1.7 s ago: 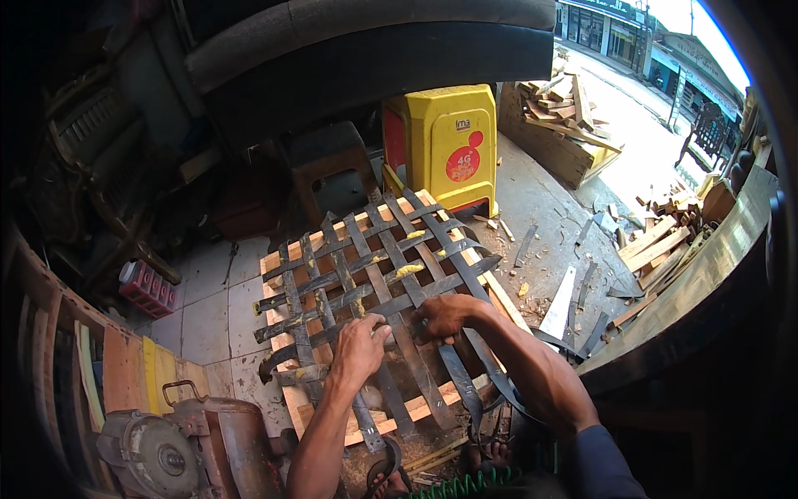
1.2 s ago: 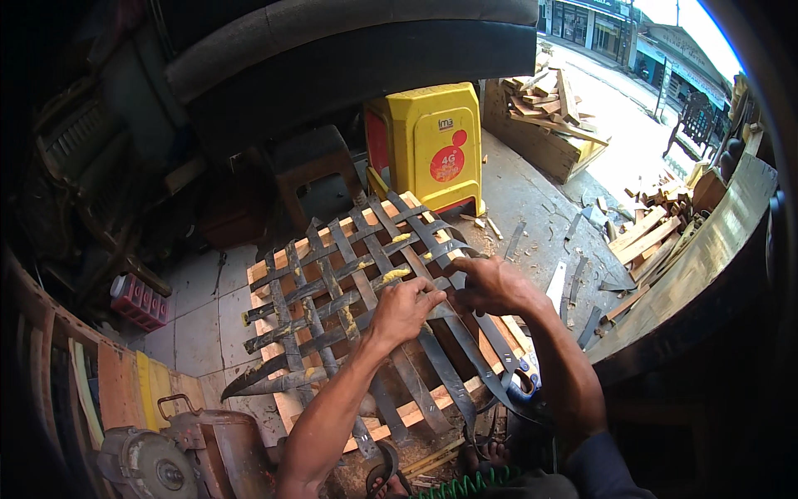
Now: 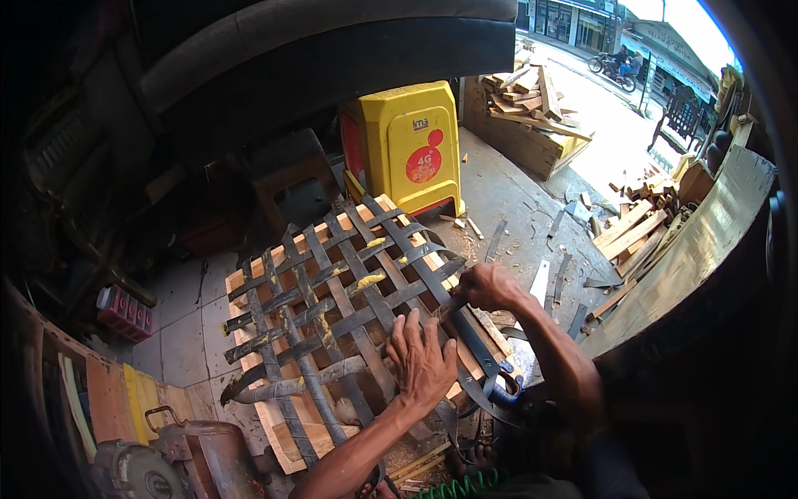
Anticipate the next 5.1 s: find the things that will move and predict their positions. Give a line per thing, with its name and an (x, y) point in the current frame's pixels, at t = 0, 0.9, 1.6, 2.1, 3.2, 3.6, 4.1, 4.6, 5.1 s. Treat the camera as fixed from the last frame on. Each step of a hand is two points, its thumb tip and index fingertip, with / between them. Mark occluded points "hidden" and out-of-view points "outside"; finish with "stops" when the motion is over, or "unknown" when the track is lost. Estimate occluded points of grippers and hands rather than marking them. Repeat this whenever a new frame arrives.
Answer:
grey ribbed rubber strap: (347, 367) (356, 360) (355, 357) (354, 359) (355, 355) (353, 356) (329, 367) (351, 360) (341, 366)
pneumatic staple gun: hidden hidden (509, 267) (484, 260) (504, 266) (487, 263) (514, 322) (498, 324) (408, 329)
green coiled air hose: (464, 485) (464, 485) (498, 438) (493, 431) (491, 431) (486, 430) (462, 464) (473, 459) (435, 448)
left hand: (451, 340)/(432, 320) (477, 335)/(458, 300) (476, 331)/(460, 297) (474, 333)/(460, 302) (471, 330)/(459, 299) (467, 332)/(456, 300) (233, 374)/(237, 380) (238, 384)/(257, 401) (251, 385)/(268, 401)
right hand: (458, 291)/(466, 293) (538, 436)/(547, 429) (516, 296)/(523, 301) (491, 283)/(508, 290) (505, 293)/(517, 302) (494, 288)/(511, 296) (516, 346)/(520, 342) (501, 358)/(509, 344) (419, 363)/(434, 354)

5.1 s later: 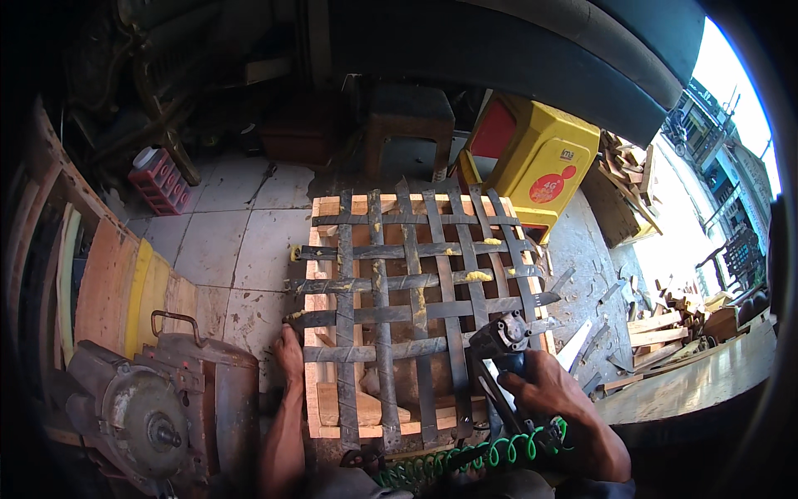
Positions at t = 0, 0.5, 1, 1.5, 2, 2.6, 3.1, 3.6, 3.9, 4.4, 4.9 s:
grey ribbed rubber strap: (411, 348) (369, 344) (331, 351) (327, 346) (326, 344) (331, 341) (405, 340) (416, 339) stops
black rubber strap: hidden hidden hidden hidden hidden hidden hidden (387, 447) (451, 498) (423, 435) (396, 423)
pneumatic staple gun: (501, 342) (430, 329) (350, 331) (332, 322) (331, 321) (339, 330) (548, 431) hidden hidden hidden hidden
green coiled air hose: (480, 457) (479, 458) (477, 433) (482, 446) (476, 445) (472, 447) (423, 476) (422, 488) stops
left hand: (281, 322)/(291, 344) (289, 322)/(306, 341) (295, 325)/(306, 338) (296, 318)/(311, 333) (296, 317)/(312, 330) (300, 314)/(313, 325) (283, 337)/(293, 348) (377, 458)/(365, 451) (415, 495)/outside (347, 378)/(321, 384) (361, 344)/(348, 338)
right hand: (504, 378)/(509, 373) (440, 373)/(450, 370) (373, 364)/(385, 354) (351, 347)/(357, 335) (351, 347)/(361, 338) (355, 360)/(366, 348) (541, 460)/(544, 433) (503, 488)/(514, 477) (454, 496)/(444, 470) (486, 422)/(482, 404) (453, 385)/(434, 355)

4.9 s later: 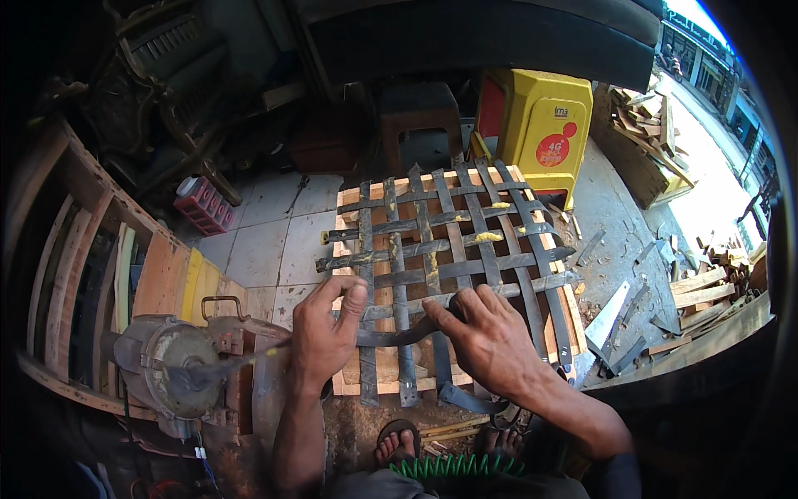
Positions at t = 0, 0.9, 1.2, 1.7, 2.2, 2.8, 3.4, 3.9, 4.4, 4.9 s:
black rubber strap: (377, 338) (347, 336) (351, 332) (369, 328) (389, 344) (346, 355) (351, 352) (458, 329) (387, 347) (395, 344)
left hand: (362, 287)/(359, 289) (335, 340)/(327, 331) (352, 334)/(342, 327) (366, 327)/(353, 326) (324, 317)/(311, 324) (421, 324)/(407, 332) (428, 320)/(420, 324) (452, 313)/(441, 297) (483, 313)/(464, 318) (494, 307)/(480, 316)
right hand: (459, 332)/(434, 298) (400, 336)/(402, 332) (383, 343)/(383, 345) (378, 333)/(389, 349) (492, 313)/(499, 307) (459, 333)/(454, 326) (442, 329)/(437, 318) (543, 295)/(543, 296) (516, 323)/(513, 324) (509, 325)/(504, 321)

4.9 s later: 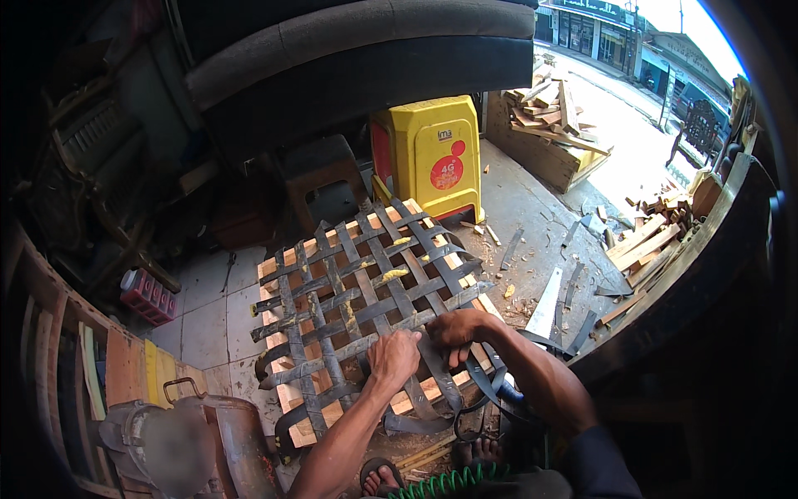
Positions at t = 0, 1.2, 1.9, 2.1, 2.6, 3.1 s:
black rubber strap: (339, 392) (348, 387) (356, 389) (359, 390) (362, 387) (369, 385)
left hand: (419, 335)/(410, 347) (425, 352)/(423, 337) (429, 353)/(420, 336) (429, 355)/(417, 338) (451, 319)/(443, 323) (453, 319)/(442, 328)
right hand: (439, 346)/(435, 344) (450, 361)/(448, 355) (457, 336)/(473, 331) (480, 315)/(495, 309) (477, 328)/(490, 315) (468, 328)/(487, 321)

